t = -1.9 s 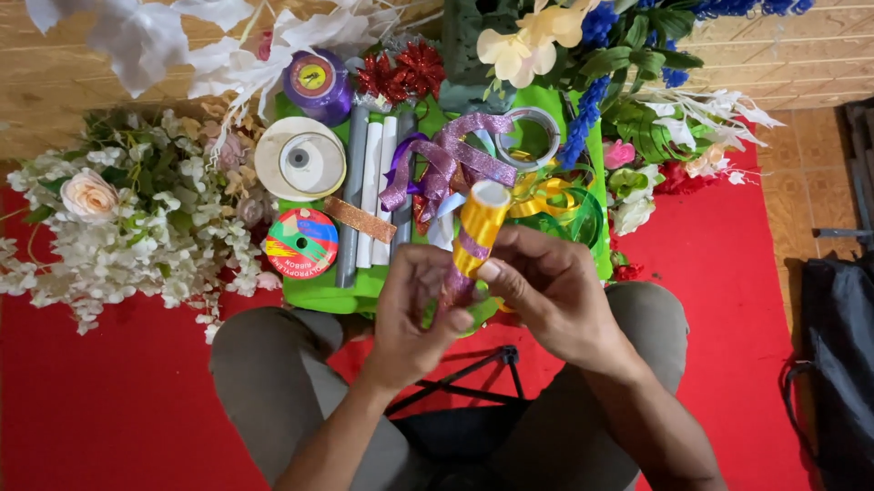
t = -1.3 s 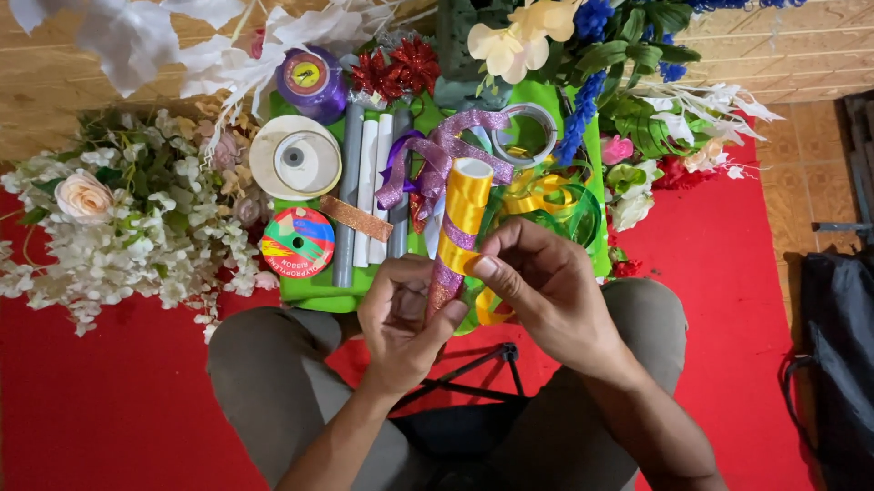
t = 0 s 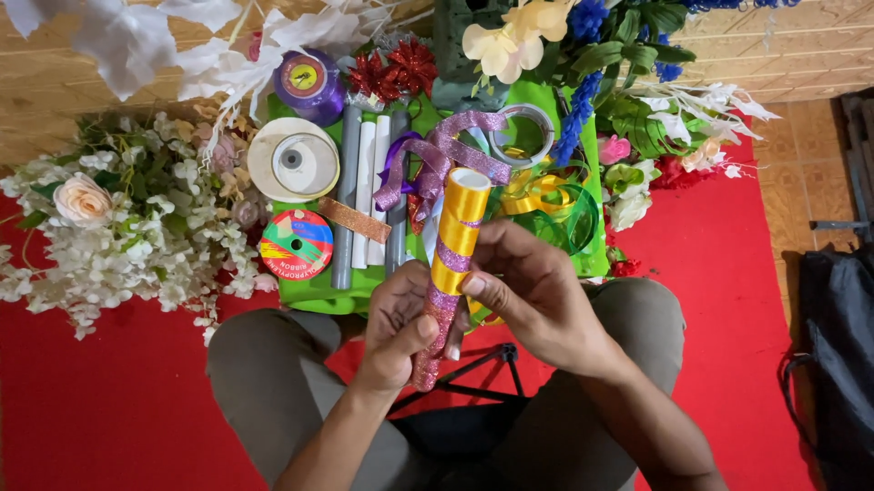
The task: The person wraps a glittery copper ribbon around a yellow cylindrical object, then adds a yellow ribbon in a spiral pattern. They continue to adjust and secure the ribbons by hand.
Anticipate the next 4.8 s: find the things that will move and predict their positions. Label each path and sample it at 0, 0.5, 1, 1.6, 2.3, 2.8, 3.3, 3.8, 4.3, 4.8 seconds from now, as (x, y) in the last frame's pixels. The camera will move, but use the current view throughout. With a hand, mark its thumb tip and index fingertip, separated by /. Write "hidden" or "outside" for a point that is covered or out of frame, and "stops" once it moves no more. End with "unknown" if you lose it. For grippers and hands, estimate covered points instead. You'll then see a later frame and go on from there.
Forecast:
tube wrapped in pink and copper glitter ribbon: (447, 280) (468, 243) (458, 243) (453, 271) (446, 269) (448, 275) (474, 243) (452, 237) (454, 243) (453, 259)
yellow satin ribbon: (455, 248) (472, 233) (460, 248) (460, 245) (456, 253) (456, 245) (481, 230) (456, 233) (457, 238) (456, 248)
left hand: (434, 325)/(444, 299) (477, 293)/(435, 268) (458, 305)/(440, 287) (439, 326)/(439, 301) (436, 321)/(439, 296) (428, 326)/(448, 296) (482, 319)/(444, 255) (454, 295)/(426, 285) (447, 309)/(433, 286) (433, 315)/(449, 294)
right hand: (454, 286)/(439, 261) (476, 252)/(458, 240) (480, 267)/(477, 270) (461, 274)/(454, 257) (474, 285)/(478, 293) (463, 282)/(464, 288) (472, 258)/(457, 240) (468, 264)/(467, 262) (458, 275)/(457, 270) (452, 291)/(439, 280)

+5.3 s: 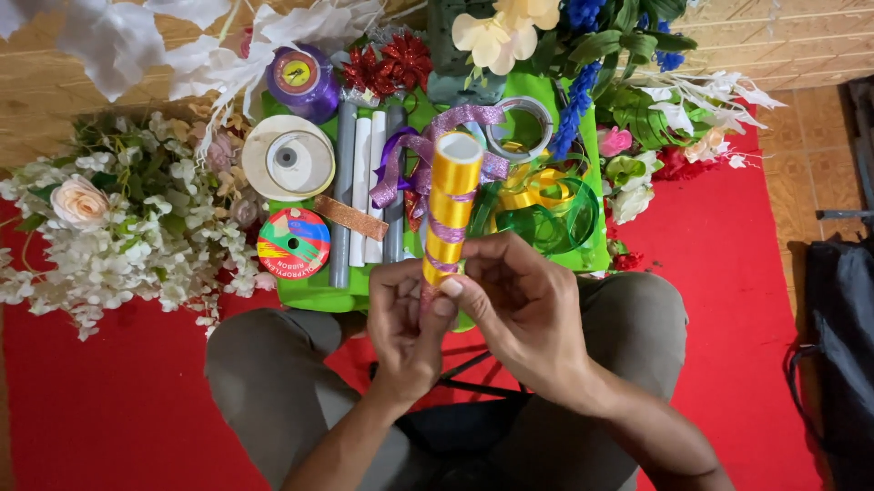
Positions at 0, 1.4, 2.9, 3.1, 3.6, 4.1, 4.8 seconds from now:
tube wrapped in pink and copper glitter ribbon: (445, 239) (429, 256) (439, 249) (428, 257) (479, 261) (477, 247) (479, 232)
yellow satin ribbon: (447, 235) (430, 252) (425, 255) (423, 257) (461, 267) (452, 249) (471, 239)
left hand: (445, 299)/(431, 268) (403, 307)/(449, 267) (440, 300)/(406, 265) (436, 310)/(403, 281) (427, 306)/(414, 277) (425, 305)/(438, 283) (458, 293)/(419, 261)
right hand: (441, 280)/(444, 258) (452, 303)/(457, 301) (414, 454)/(393, 385) (439, 317)/(470, 274) (430, 311)/(445, 269) (463, 289)/(449, 232) (459, 268)/(449, 226)

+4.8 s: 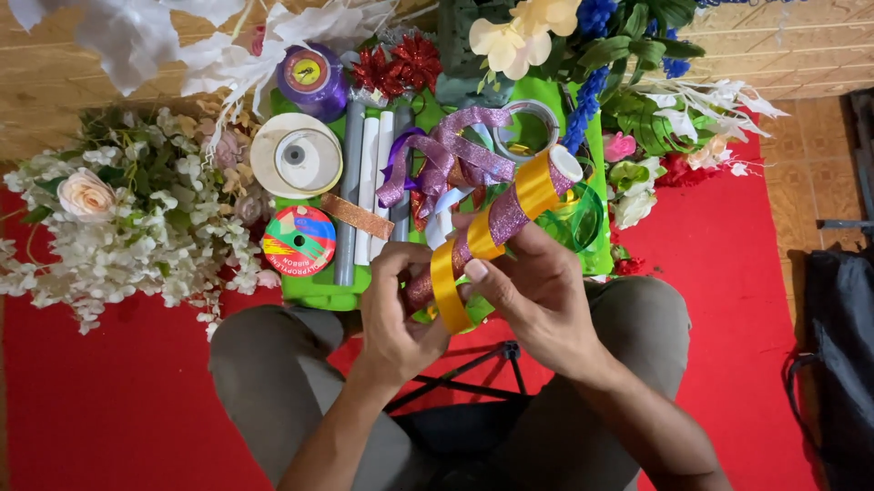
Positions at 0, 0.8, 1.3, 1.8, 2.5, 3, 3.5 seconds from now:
tube wrapped in pink and copper glitter ribbon: (489, 232) (450, 229) (494, 285) (483, 291) (472, 252) (450, 284) (436, 282)
yellow satin ribbon: (481, 239) (450, 232) (525, 290) (517, 253) (500, 241) (465, 276) (480, 285)
left hand: (466, 292)/(429, 259) (427, 273)/(396, 249) (478, 304)/(451, 274) (439, 314)/(428, 271) (427, 281)/(407, 265) (437, 304)/(464, 231) (435, 302)/(443, 241)
right hand: (470, 267)/(460, 225) (439, 315)/(440, 278) (540, 326)/(553, 301) (547, 199)/(534, 179) (478, 278)/(494, 229) (452, 305)/(455, 263) (489, 313)/(484, 269)

